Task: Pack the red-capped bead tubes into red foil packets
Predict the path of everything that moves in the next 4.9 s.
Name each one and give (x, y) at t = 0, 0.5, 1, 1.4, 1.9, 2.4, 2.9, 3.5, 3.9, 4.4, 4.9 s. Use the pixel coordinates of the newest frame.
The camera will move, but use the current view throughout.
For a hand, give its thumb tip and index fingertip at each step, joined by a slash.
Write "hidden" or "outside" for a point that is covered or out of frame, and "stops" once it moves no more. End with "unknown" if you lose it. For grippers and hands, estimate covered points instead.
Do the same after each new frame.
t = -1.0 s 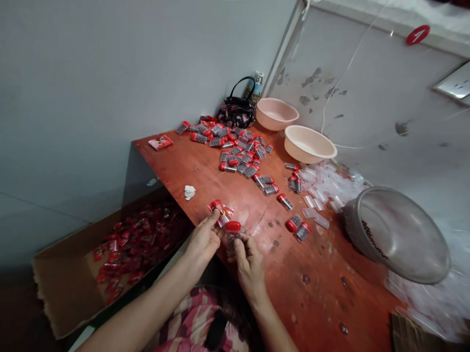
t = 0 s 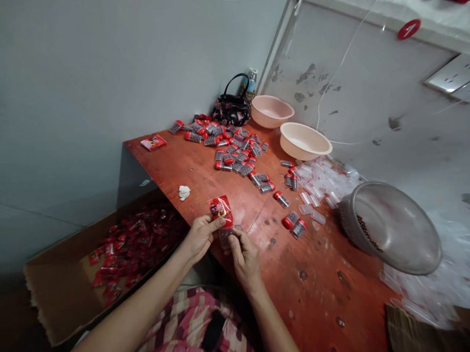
red foil packet: (222, 212) (225, 213) (214, 221) hidden hidden hidden hidden hidden hidden hidden hidden
red-capped bead tube: (290, 220) (290, 220) (290, 220) (290, 220) (290, 220) (290, 220) (290, 220) (289, 219) (277, 215) (228, 237) (229, 238)
left hand: (227, 219)/(228, 221) (230, 226)/(231, 230) (220, 231)/(223, 233) (190, 227)/(193, 216) (219, 221)/(220, 215) (217, 219)/(221, 213) (219, 219)/(222, 220) (219, 221)/(219, 224) (217, 216)/(215, 219) (220, 213)/(218, 215) (229, 223)/(232, 225)
right hand: (233, 238)/(228, 230) (236, 233)/(232, 230) (226, 234)/(226, 232) (232, 230)/(231, 229) (233, 221)/(230, 221) (231, 215)/(230, 212) (226, 208)/(230, 203) (301, 220)/(292, 211) (278, 222)/(275, 221) (231, 241)/(227, 243) (231, 242)/(228, 239)

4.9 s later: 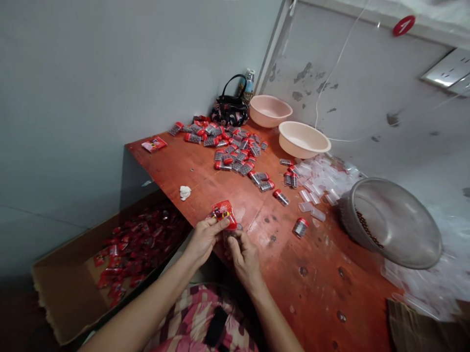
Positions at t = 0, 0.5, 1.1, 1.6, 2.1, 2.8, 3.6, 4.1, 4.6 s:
red foil packet: hidden hidden hidden hidden hidden hidden (219, 217) (219, 217) (229, 226)
left hand: (229, 221)/(232, 223) (228, 221)/(232, 224) (229, 227)/(234, 233) (228, 230)/(231, 240) (227, 232)/(225, 235) (223, 228)/(228, 235) (177, 231)/(186, 225) (217, 218)/(222, 212) (228, 228)/(226, 227)
right hand: (231, 239)/(228, 237) (230, 235)/(225, 239) (233, 236)/(226, 243) (233, 235)/(228, 242) (230, 235)/(226, 240) (230, 234)/(226, 238) (233, 231)/(234, 231) (235, 223)/(233, 223) (236, 222)/(235, 214)

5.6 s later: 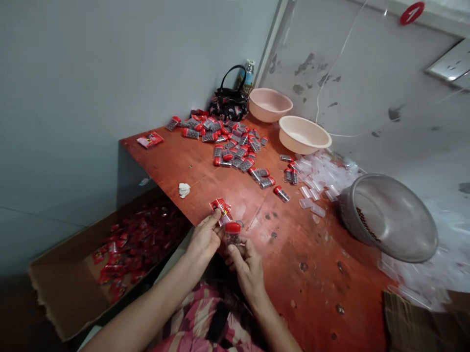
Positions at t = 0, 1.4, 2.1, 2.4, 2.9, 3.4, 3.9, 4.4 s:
red foil packet: (220, 211) (224, 213) (217, 218) (215, 215) (217, 216) (208, 219) stops
red-capped bead tube: (233, 236) (231, 235) (223, 238) (223, 235) (223, 237) (217, 239) stops
left hand: (220, 212)/(220, 211) (232, 222)/(234, 224) (224, 229)/(223, 235) (217, 223)/(222, 228) (219, 225)/(221, 229) (213, 227)/(215, 232) (206, 229)/(211, 234) (208, 228)/(211, 229)
right hand: (232, 247)/(232, 243) (231, 239)/(232, 237) (229, 242)/(227, 238) (227, 241)/(227, 238) (227, 245)/(227, 241) (220, 245)/(221, 242) (218, 247)/(218, 245) (217, 250)/(217, 246)

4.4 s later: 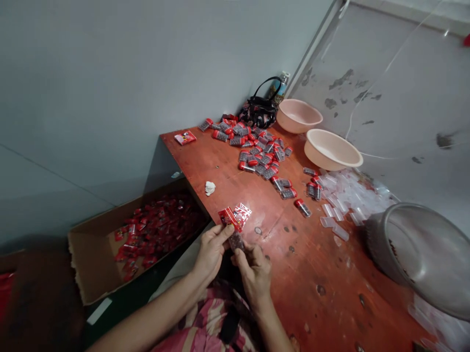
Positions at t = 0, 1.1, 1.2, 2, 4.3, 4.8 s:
red foil packet: (230, 221) (220, 230) (205, 221) hidden hidden hidden
red foil packet: hidden (239, 217) (239, 217) (239, 217) hidden (251, 220)
red-capped bead tube: (236, 241) (223, 240) (209, 228) hidden hidden hidden
red-capped bead tube: hidden hidden hidden hidden (291, 203) (277, 211)
left hand: (233, 228)/(235, 230) (218, 234)/(222, 233) (203, 228)/(210, 226) (238, 219)/(243, 215) unknown
right hand: (239, 252)/(238, 248) (224, 246)/(232, 245) (224, 246)/(231, 242) (253, 226)/(251, 225) (297, 190)/(299, 182) (281, 218)/(276, 210)

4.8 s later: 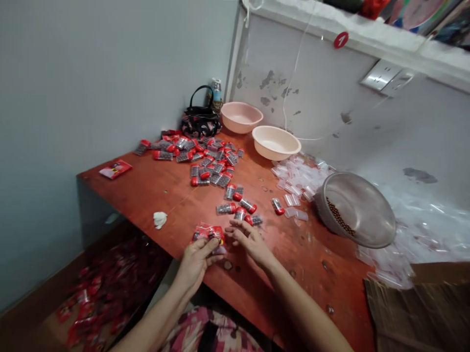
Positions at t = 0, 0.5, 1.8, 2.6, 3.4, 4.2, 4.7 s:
red foil packet: (212, 240) (211, 251) (198, 232) (203, 232) (208, 230) (207, 232) (189, 248)
red-capped bead tube: hidden (245, 231) (217, 249) (218, 247) (215, 251) (213, 250) (192, 257)
left hand: (218, 240)/(219, 241) (213, 253)/(213, 256) (200, 235)/(202, 233) (205, 237)/(207, 235) (211, 241)/(212, 241) (208, 241)/(213, 248) (187, 261)/(194, 260)
right hand: (236, 229)/(232, 221) (243, 232)/(238, 227) (218, 258)/(216, 255) (221, 256)/(218, 255) (216, 258)/(215, 260) (217, 256)/(214, 258) (209, 258)/(213, 255)

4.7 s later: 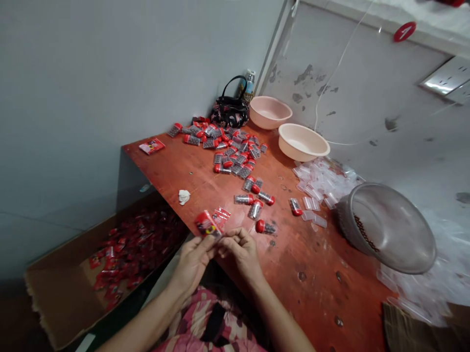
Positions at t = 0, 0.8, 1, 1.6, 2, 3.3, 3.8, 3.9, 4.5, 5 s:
red-capped bead tube: (266, 227) (266, 227) (266, 227) (266, 227) (266, 227) (252, 233) (230, 239) stops
left hand: (208, 235)/(214, 236) (216, 224)/(222, 218) (216, 221)/(221, 216) (187, 194)/(187, 189) (218, 227)/(222, 216) (217, 217)/(216, 220) (223, 215)/(221, 216) (225, 216)/(225, 218) (233, 227)/(234, 229) (231, 227)/(235, 227)
right hand: (227, 238)/(230, 236) (231, 228)/(229, 230) (230, 222)/(229, 217) (232, 227)/(229, 223) (233, 226)/(230, 223) (262, 238)/(254, 234) (237, 248)/(234, 238) (237, 247)/(233, 238) (239, 244)/(234, 236) (239, 243)/(236, 238)

